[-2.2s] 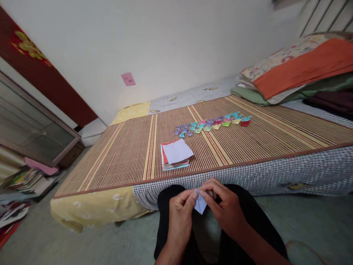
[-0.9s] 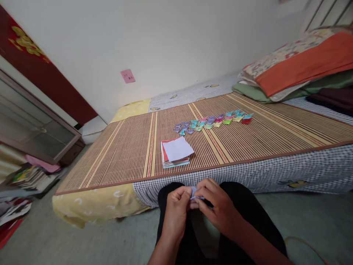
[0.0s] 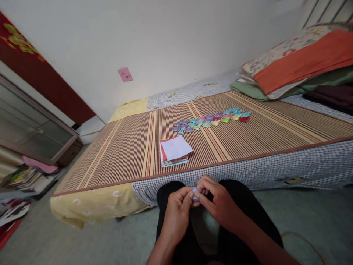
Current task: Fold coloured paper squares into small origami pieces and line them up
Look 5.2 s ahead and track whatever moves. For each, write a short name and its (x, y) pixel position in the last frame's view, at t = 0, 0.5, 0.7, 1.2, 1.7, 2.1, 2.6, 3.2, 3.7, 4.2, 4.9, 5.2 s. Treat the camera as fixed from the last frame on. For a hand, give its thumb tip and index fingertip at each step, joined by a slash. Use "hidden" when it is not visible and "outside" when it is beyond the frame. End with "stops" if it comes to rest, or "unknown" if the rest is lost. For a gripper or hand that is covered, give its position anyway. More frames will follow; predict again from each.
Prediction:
small folded lavender paper: (195, 194) (195, 193) (193, 191) (192, 192) (193, 193) (194, 189) (195, 188) (187, 174) (180, 132) (178, 124) (171, 127) (172, 125)
left hand: (198, 190)/(204, 191) (193, 185)/(198, 194) (190, 185)/(194, 195) (190, 184)/(193, 196) (191, 186)/(194, 197) (195, 191)/(194, 197) (189, 186)/(196, 200) (186, 173)/(188, 180) (183, 132)/(182, 135) (178, 124)/(178, 126) (171, 128)/(172, 122) (171, 128)/(173, 120)
right hand: (198, 191)/(200, 197) (197, 189)/(201, 194) (194, 194)/(200, 203) (195, 195)/(200, 208) (195, 199)/(198, 206) (197, 193)/(200, 202) (197, 192)/(201, 201) (192, 176)/(194, 187) (180, 125)/(182, 133) (178, 116)/(181, 125) (176, 121)/(177, 122) (176, 125)/(173, 123)

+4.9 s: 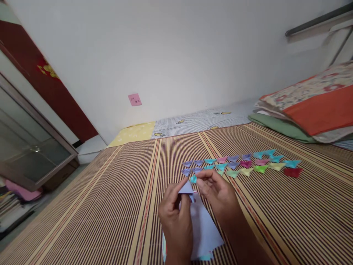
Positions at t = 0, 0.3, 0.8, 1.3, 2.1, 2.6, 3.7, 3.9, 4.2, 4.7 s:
small folded lavender paper: (187, 189) (190, 189) (191, 185) (191, 189) (198, 192) (197, 190) (189, 190) stops
left hand: (187, 191)/(189, 180) (187, 192)/(191, 181) (188, 195)/(195, 187) (197, 191)/(195, 196) (206, 193)/(209, 206) (194, 187)/(197, 196) (188, 186)/(189, 192) (189, 186)/(188, 188) (189, 185)/(188, 192) (187, 184)/(188, 193)
right hand: (196, 182)/(197, 181) (196, 190)/(193, 188) (197, 187)/(196, 184) (195, 185)/(192, 185) (196, 181)/(197, 187) (197, 180)/(199, 187) (192, 186)/(193, 192) (192, 188)/(193, 191) (192, 190)/(195, 196) (191, 191)/(196, 203)

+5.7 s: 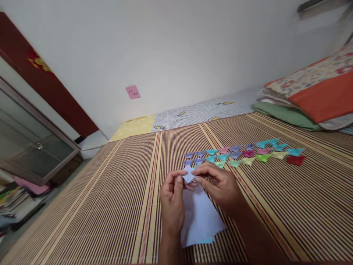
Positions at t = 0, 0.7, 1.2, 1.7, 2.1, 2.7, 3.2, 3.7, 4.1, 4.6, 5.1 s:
small folded lavender paper: (189, 174) (190, 176) (190, 176) (188, 177) (189, 176) (188, 176) (189, 177) (189, 177) (191, 178) (192, 178) (197, 189)
left hand: (183, 174)/(186, 176) (186, 177)/(189, 179) (189, 176)/(188, 179) (187, 176)/(184, 173) (187, 178)/(188, 174) (188, 175)/(185, 173) (192, 175)/(186, 174) (192, 176)/(188, 175) (193, 176)/(192, 179) (190, 175)/(192, 183) (200, 181)/(204, 189)
right hand: (195, 178)/(192, 177) (194, 178)/(195, 181) (193, 175)/(196, 181) (191, 176)/(193, 180) (194, 175)/(195, 181) (192, 175)/(195, 177) (194, 174)/(196, 175) (194, 175)/(193, 176) (194, 177)/(194, 178) (193, 177)/(197, 183) (198, 180)/(195, 182)

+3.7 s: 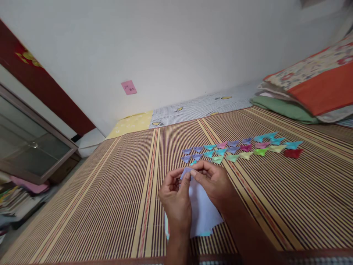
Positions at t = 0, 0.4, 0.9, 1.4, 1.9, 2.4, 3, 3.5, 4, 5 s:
small folded lavender paper: (186, 173) (187, 173) (188, 174) (193, 184) (198, 184) (192, 180) (190, 181) (181, 179) (183, 176) (184, 173)
left hand: (189, 172)/(184, 171) (189, 172)/(189, 175) (187, 171)/(189, 179) (196, 177)/(200, 184) (196, 175)/(199, 189) (191, 174)/(196, 178) (191, 175)/(194, 180) (183, 172)/(184, 177) (183, 171)/(187, 177) (186, 172)/(187, 174)
right hand: (190, 171)/(190, 172) (191, 172)/(191, 173) (190, 172)/(193, 178) (194, 176)/(191, 178) (194, 174)/(198, 181) (193, 173)/(195, 173) (193, 175)/(189, 176) (188, 182)/(182, 181) (188, 176)/(187, 181) (187, 173)/(187, 172)

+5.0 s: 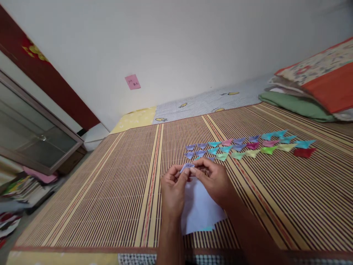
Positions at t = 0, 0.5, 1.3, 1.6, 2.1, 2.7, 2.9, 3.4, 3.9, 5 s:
left hand: (190, 167)/(191, 169) (192, 168)/(193, 173) (199, 173)/(196, 171) (197, 171)/(192, 171) (194, 169)/(192, 174) (193, 169)/(189, 173) (194, 170)/(190, 173) (195, 168)/(193, 173) (194, 167)/(193, 175) (189, 168)/(187, 168)
right hand: (191, 168)/(191, 168) (192, 169)/(194, 172) (197, 168)/(202, 174) (198, 166)/(203, 173) (194, 168)/(198, 173) (195, 169)/(199, 174) (195, 171)/(196, 171) (197, 168)/(198, 175) (194, 168)/(197, 177) (196, 170)/(195, 171)

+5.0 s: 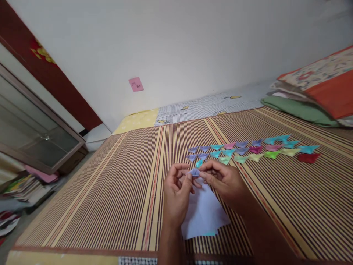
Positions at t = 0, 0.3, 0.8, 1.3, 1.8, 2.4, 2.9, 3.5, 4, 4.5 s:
left hand: (193, 171)/(191, 170) (195, 174)/(191, 174) (200, 174)/(199, 177) (201, 175)/(202, 182) (200, 173)/(200, 177) (196, 171)/(196, 172) (200, 172)/(200, 174) (199, 172)/(201, 174) (196, 171)/(196, 173) (195, 175)/(197, 175)
right hand: (199, 172)/(198, 174) (200, 174)/(199, 175) (200, 174)/(197, 177) (201, 173)/(202, 180) (204, 169)/(206, 178) (208, 169)/(206, 172) (210, 171)/(202, 173) (204, 172)/(202, 177) (200, 172)/(199, 178) (199, 173)/(199, 180)

